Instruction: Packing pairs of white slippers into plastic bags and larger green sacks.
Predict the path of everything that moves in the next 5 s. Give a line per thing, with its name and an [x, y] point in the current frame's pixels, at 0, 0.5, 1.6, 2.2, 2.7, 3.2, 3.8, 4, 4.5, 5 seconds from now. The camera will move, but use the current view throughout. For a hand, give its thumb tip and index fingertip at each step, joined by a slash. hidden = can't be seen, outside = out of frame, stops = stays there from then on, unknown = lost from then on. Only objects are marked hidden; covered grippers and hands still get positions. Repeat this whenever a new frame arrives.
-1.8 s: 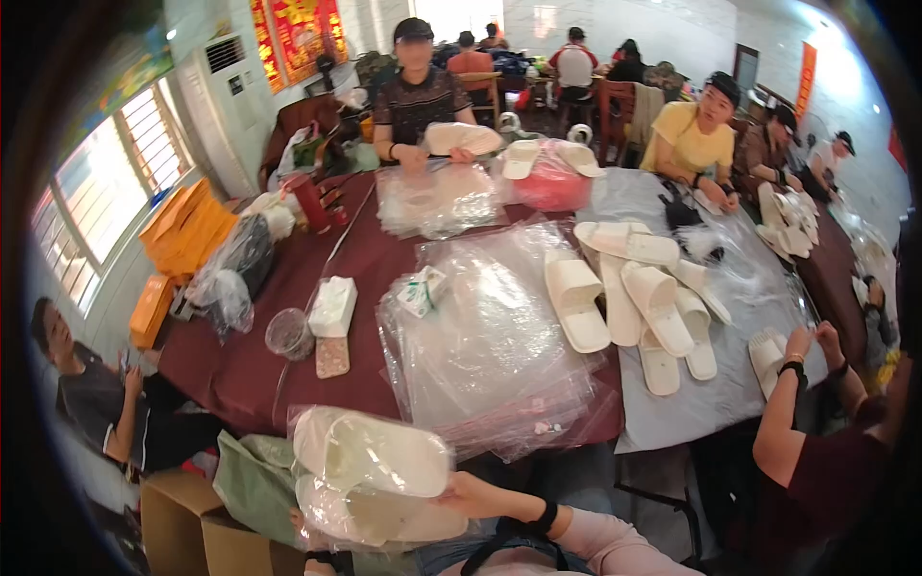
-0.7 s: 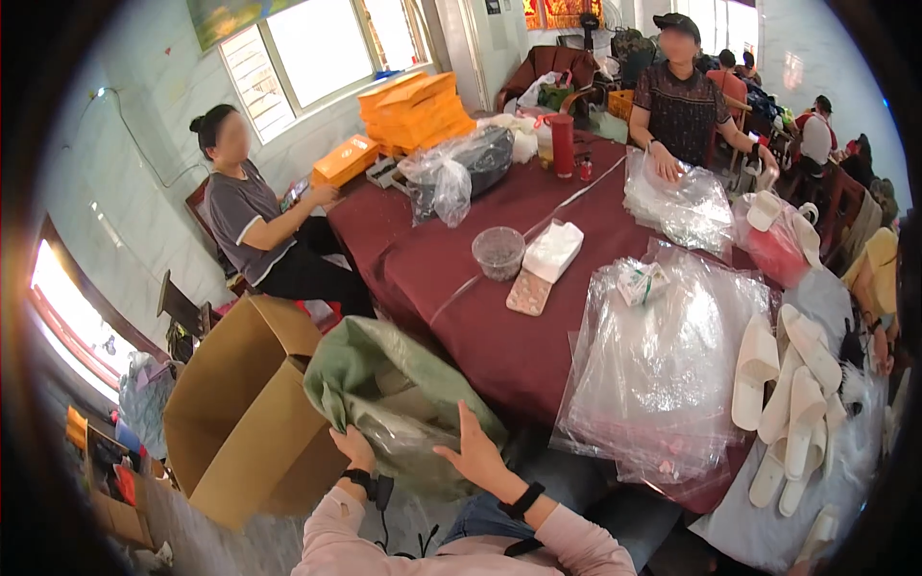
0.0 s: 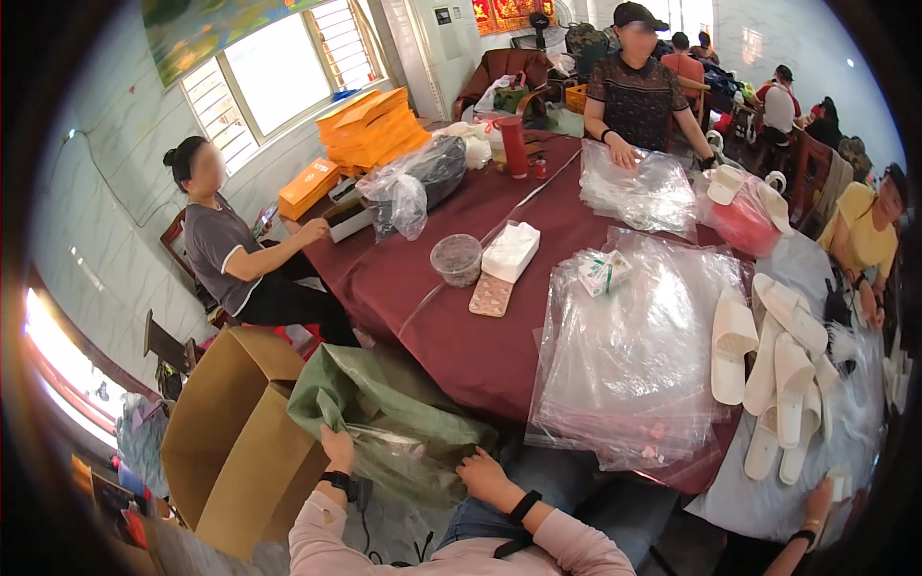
pair of white slippers in clear bag: [392, 444] hidden [435, 454] hidden hidden hidden hidden hidden hidden hidden
green woven sack: [386, 425] [394, 422] [410, 423] [409, 421] [402, 423] [423, 418] stops
left hand: [338, 430]/[329, 419] [325, 412]/[318, 411] [439, 480]/[438, 456] [466, 440]/[464, 427] [483, 460]/[484, 456] [604, 459]/[632, 449] outside outside outside [631, 434]/[639, 403]
right hand: [468, 482]/[462, 470] [499, 470]/[498, 457] [500, 463]/[509, 421] [507, 464]/[513, 423] [506, 459]/[513, 418] [500, 471]/[500, 445] [516, 487]/[511, 461] [510, 496]/[507, 469] [516, 477]/[515, 452] [712, 437]/[752, 413]

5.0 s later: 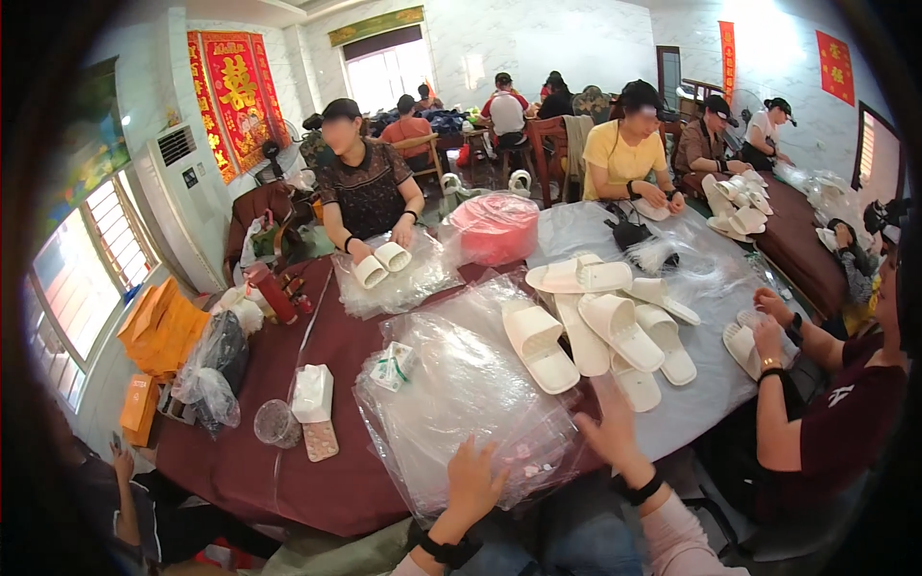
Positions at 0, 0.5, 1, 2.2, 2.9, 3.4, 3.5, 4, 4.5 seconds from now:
white slipper: [540, 347] [540, 347] [540, 347] [518, 437] [482, 438] [511, 445] stops
white slipper: [582, 334] [582, 334] [582, 334] [582, 334] [582, 334] [582, 334] [582, 334] [563, 408] [582, 411]
white slipper: [621, 331] [623, 329] [642, 296] [621, 333] stops
right hand: [578, 420]/[594, 378] [624, 362]/[647, 334] [641, 349]/[651, 329] [548, 481]/[550, 447] [518, 488]/[519, 451] [541, 446]/[541, 419] [530, 416]/[529, 389] [531, 384]/[541, 382] [539, 449]/[553, 426]

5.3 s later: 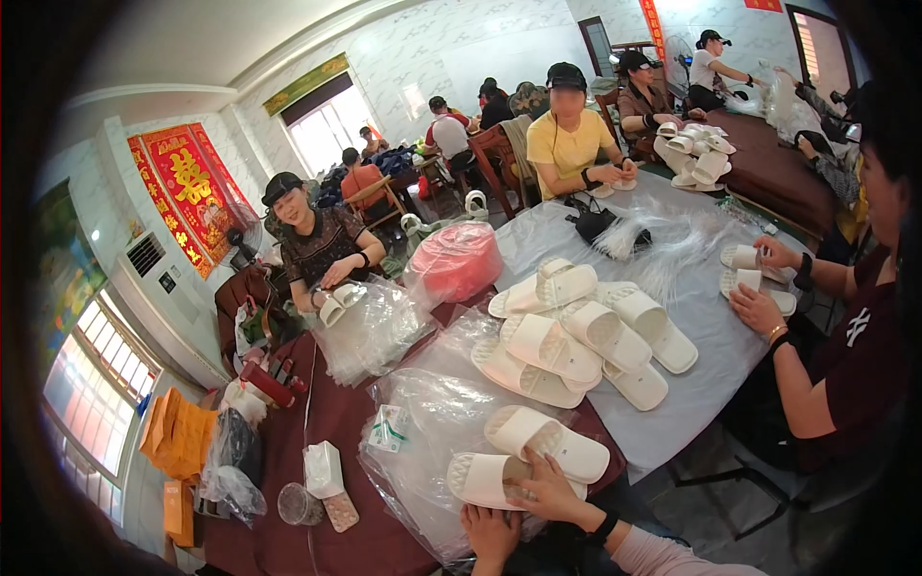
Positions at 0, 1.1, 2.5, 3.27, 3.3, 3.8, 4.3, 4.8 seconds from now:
white slipper: [507, 482] [504, 483] [509, 561] [505, 551] [504, 548] [508, 510] [496, 499] [481, 481]
white slipper: [547, 444] [545, 441] [562, 519] [557, 509] [558, 506] [566, 472] [534, 464] [533, 458]
clear plastic bag: [439, 454] [439, 454] [467, 456] [471, 453] [470, 454] [460, 456] [462, 452] [467, 452]
left hand: [518, 511]/[498, 494] [516, 512]/[495, 494] [486, 506]/[474, 487] [433, 500]/[433, 488] [426, 499]/[426, 489] [440, 496]/[437, 484] [465, 497]/[462, 485] [473, 500]/[475, 490]
right hand: [510, 503]/[509, 483] [513, 488]/[505, 469] [557, 574]/[541, 554] [550, 562]/[533, 543] [551, 559]/[534, 540] [525, 529]/[522, 506] [494, 507]/[493, 489] [480, 493]/[486, 469]

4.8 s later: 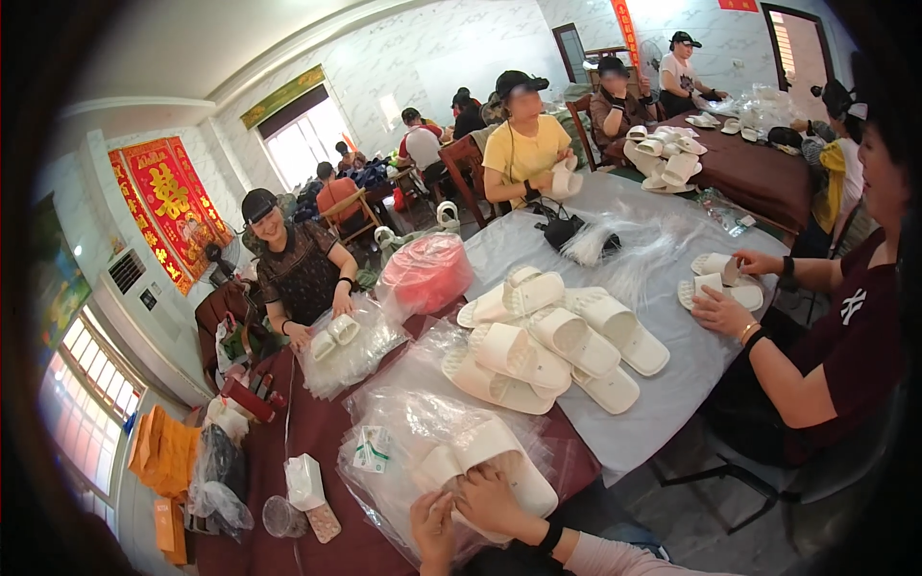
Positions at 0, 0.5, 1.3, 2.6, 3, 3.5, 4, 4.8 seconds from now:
white slipper: [458, 490] [458, 495] [474, 496] [480, 499] [481, 501] [479, 505] [488, 500] [495, 502]
white slipper: [507, 465] [502, 467] [509, 476] [525, 462] [529, 464] [527, 465] [526, 461] [535, 468]
clear plastic bag: [439, 461] [439, 461] [445, 463] [471, 477] [458, 476] [446, 466] [449, 462] [447, 454]
small white and green packet: [372, 448] [372, 448] [372, 448] [355, 457] stops
left hand: [450, 508]/[451, 498] [421, 517]/[397, 503] [425, 500]/[376, 480] [371, 460]/[354, 468] [365, 464]/[330, 459] [515, 517]/[473, 497] [486, 524]/[458, 503] [489, 519]/[461, 496]
right hand: [457, 501]/[461, 477] [445, 503]/[452, 483] [478, 467]/[465, 473] [511, 462]/[500, 466] [511, 464]/[500, 467] [503, 473]/[493, 472] [497, 507]/[489, 478] [517, 473]/[508, 458]

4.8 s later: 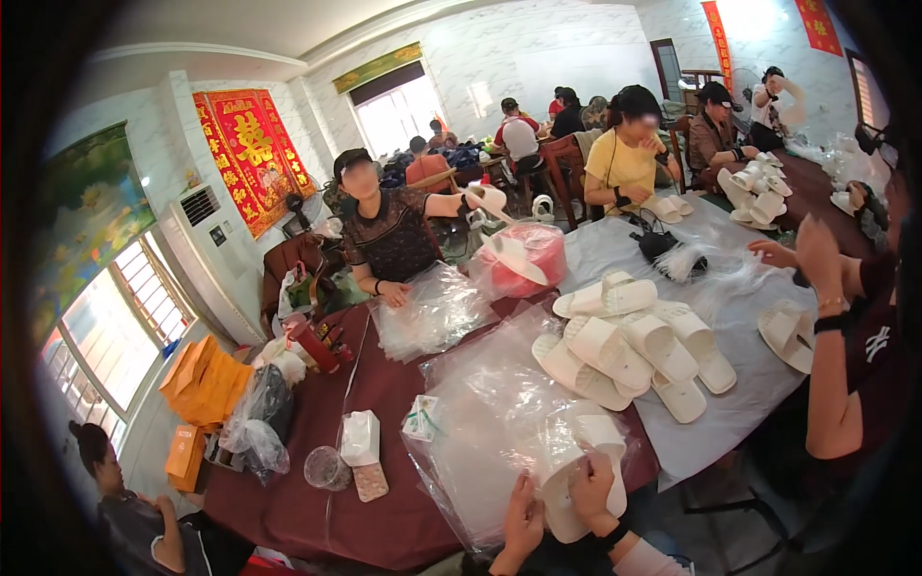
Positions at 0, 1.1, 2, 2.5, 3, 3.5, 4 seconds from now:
white slipper: [555, 487] [532, 467] [526, 469] [528, 466] [526, 469] [525, 458] [517, 448]
white slipper: [599, 461] [583, 449] [584, 471] [583, 467] [576, 444] [566, 430] [566, 430]
left hand: [542, 504]/[524, 477] [528, 497]/[532, 486] [512, 491]/[530, 482] [521, 491]/[532, 485] [523, 505]/[522, 489] [539, 510]/[526, 486] [527, 498]/[527, 488]
right hand: [584, 462]/[580, 446] [574, 508]/[580, 472] [587, 525]/[586, 471] [584, 533]/[585, 482] [584, 504]/[599, 475] [588, 481]/[605, 468] [550, 515]/[554, 505]

